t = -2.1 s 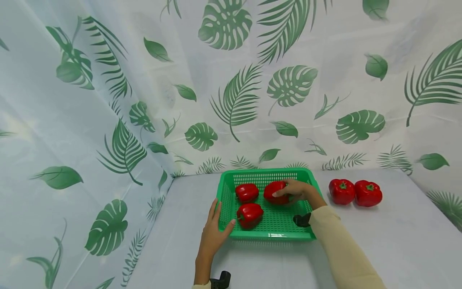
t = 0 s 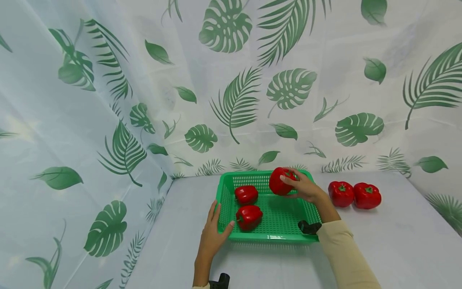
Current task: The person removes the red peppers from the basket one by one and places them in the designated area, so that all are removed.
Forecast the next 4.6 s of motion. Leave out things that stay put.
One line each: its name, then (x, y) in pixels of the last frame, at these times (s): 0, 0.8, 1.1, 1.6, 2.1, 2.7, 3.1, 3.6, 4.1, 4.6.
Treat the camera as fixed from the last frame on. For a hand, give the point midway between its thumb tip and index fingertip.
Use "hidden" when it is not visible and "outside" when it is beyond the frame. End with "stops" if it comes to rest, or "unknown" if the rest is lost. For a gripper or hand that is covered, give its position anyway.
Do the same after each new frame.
red bell pepper: (282, 181) (288, 176) (290, 177) (294, 176) (302, 173) (317, 172) (325, 175) (339, 188) (343, 202) (344, 213)
right hand: (290, 172) (295, 168) (297, 169) (301, 170) (309, 167) (324, 166) (334, 171) (348, 183) (352, 198) (352, 208)

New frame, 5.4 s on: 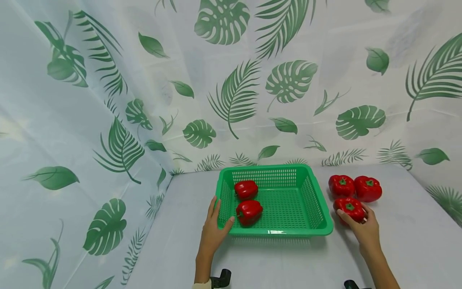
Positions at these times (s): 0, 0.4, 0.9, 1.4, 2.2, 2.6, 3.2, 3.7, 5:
right hand: (360, 206) (360, 203) (360, 202) (361, 205) (360, 207) (361, 207) (362, 209) (367, 209) (344, 196)

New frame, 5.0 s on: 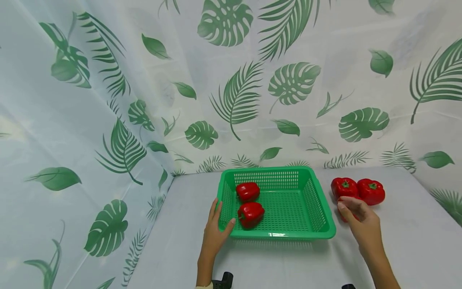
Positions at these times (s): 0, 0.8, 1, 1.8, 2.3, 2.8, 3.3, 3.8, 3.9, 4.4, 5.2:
right hand: (347, 199) (308, 195) (302, 190) (268, 182) (265, 184) (262, 185) (260, 186) (258, 188) (258, 188) (258, 189) (255, 190)

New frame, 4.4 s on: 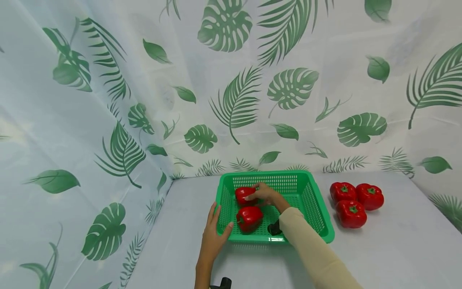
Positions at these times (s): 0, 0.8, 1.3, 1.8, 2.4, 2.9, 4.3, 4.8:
red bell pepper: (247, 196) (246, 196) (247, 194) (251, 192) (252, 191) (251, 192) (254, 182) (261, 177)
right hand: (257, 193) (253, 194) (255, 192) (257, 189) (256, 191) (257, 189) (258, 177) (266, 170)

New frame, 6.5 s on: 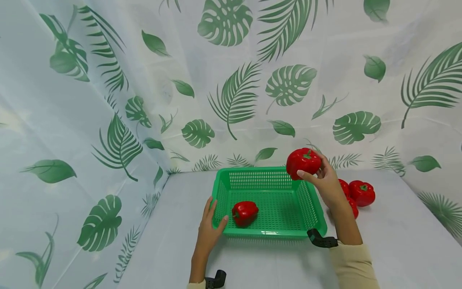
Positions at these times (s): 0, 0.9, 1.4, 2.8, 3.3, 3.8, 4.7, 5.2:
red bell pepper: (303, 164) (352, 168) (376, 184) (373, 214) stops
right hand: (313, 160) (361, 166) (382, 179) (380, 207) stops

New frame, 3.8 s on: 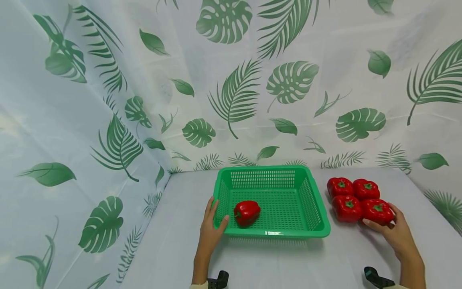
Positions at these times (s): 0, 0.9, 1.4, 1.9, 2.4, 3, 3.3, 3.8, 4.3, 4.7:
right hand: (385, 207) (383, 207) (384, 207) (385, 210) (385, 211) (393, 208) (400, 208) (403, 196) (363, 180) (336, 174)

